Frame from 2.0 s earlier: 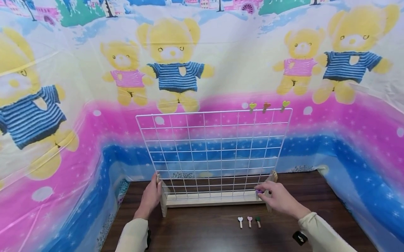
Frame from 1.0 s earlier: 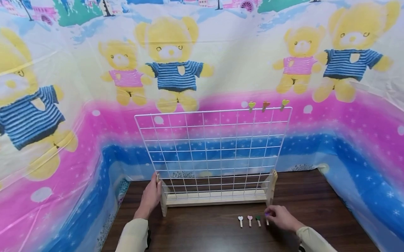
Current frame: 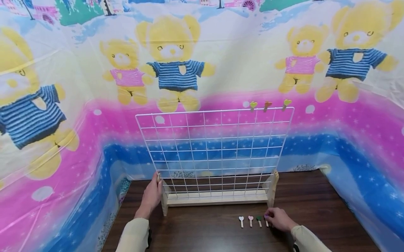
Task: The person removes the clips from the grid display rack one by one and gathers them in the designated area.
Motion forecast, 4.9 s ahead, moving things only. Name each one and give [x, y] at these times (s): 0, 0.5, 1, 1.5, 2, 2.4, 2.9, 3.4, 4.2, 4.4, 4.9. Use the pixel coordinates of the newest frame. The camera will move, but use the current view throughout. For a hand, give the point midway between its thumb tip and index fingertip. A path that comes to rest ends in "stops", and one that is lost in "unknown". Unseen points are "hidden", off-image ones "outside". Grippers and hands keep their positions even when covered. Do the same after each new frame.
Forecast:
yellow heart clip: [254, 106] [254, 106] [254, 106] [254, 106] [254, 106] [254, 106] [253, 106] [253, 106] [255, 104] [258, 111] [263, 139]
right hand: [258, 213] [257, 213] [257, 201] [255, 181] [256, 140] [252, 111] [246, 107] [245, 107] [249, 105] [251, 112] [256, 139]

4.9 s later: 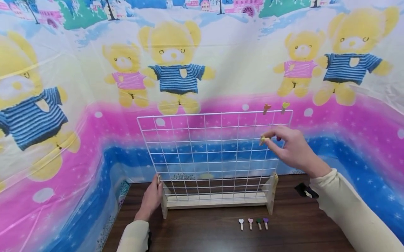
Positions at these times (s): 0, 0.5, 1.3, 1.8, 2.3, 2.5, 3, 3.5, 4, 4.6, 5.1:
yellow heart clip: [263, 141] [259, 177] [255, 217] [247, 233] [243, 237] stops
right hand: [256, 141] [251, 173] [245, 209] [240, 225] [237, 229] [237, 229] [237, 230] [243, 222] [246, 207] [257, 165] [262, 125]

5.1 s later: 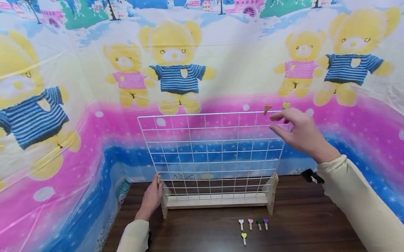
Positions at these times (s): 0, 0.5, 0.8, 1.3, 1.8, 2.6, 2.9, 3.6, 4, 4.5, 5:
orange heart clip: [267, 109] [267, 109] [266, 108] [266, 109] [267, 109] [271, 116] [271, 131] [268, 176] [266, 195] [262, 212] [258, 230]
right hand: [263, 125] [260, 109] [258, 111] [257, 111] [259, 111] [264, 117] [265, 132] [260, 172] [257, 189] [253, 205] [248, 222]

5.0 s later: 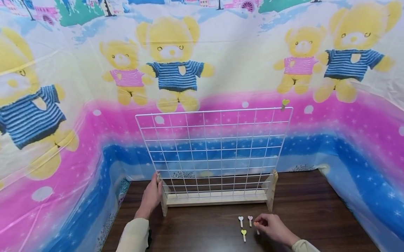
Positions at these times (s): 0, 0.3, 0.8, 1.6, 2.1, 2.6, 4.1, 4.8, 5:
orange heart clip: [257, 227] [254, 233] [253, 236] stops
right hand: [248, 219] [246, 225] [245, 229] [244, 229] [246, 223] [254, 200] [279, 108] [274, 102] [275, 100]

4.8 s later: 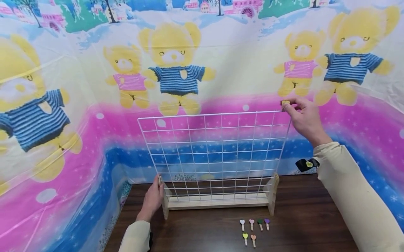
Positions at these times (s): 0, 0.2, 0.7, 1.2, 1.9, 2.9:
yellow heart clip: [285, 104] [287, 103] [285, 136] [277, 175] [270, 211] [265, 241]
right hand: [274, 104] [275, 103] [273, 135] [266, 171] [259, 204] [258, 234]

